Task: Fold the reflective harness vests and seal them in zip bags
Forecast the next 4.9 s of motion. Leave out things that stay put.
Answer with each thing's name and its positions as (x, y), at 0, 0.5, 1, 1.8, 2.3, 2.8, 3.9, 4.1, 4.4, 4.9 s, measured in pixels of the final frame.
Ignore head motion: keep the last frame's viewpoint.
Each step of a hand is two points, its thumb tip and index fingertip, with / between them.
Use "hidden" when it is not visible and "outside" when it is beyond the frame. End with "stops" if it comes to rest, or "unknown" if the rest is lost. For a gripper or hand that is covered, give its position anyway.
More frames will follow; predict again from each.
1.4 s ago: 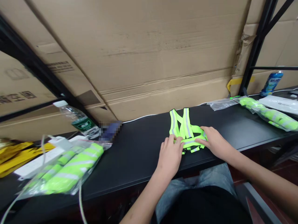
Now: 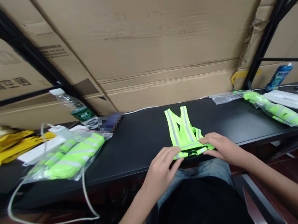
neon yellow reflective harness vest: (186, 138) (183, 129) (189, 144) (182, 133) (187, 140) (183, 135) (182, 129) (184, 129) (205, 129) (216, 141)
left hand: (180, 158)/(182, 151) (175, 133)/(178, 131) (186, 163)/(185, 147) (177, 136)/(178, 133) (181, 147)/(181, 143) (176, 128)/(173, 130) (175, 120)/(175, 119) (173, 119)/(171, 115) (195, 113)/(193, 108) (218, 113)/(217, 108)
right hand: (204, 152)/(199, 146) (191, 128)/(193, 128) (201, 164)/(199, 147) (191, 141)/(194, 137) (196, 143)/(194, 140) (188, 129)/(189, 130) (178, 136)/(172, 123) (183, 136)/(174, 126) (203, 140)/(195, 128) (212, 156)/(205, 140)

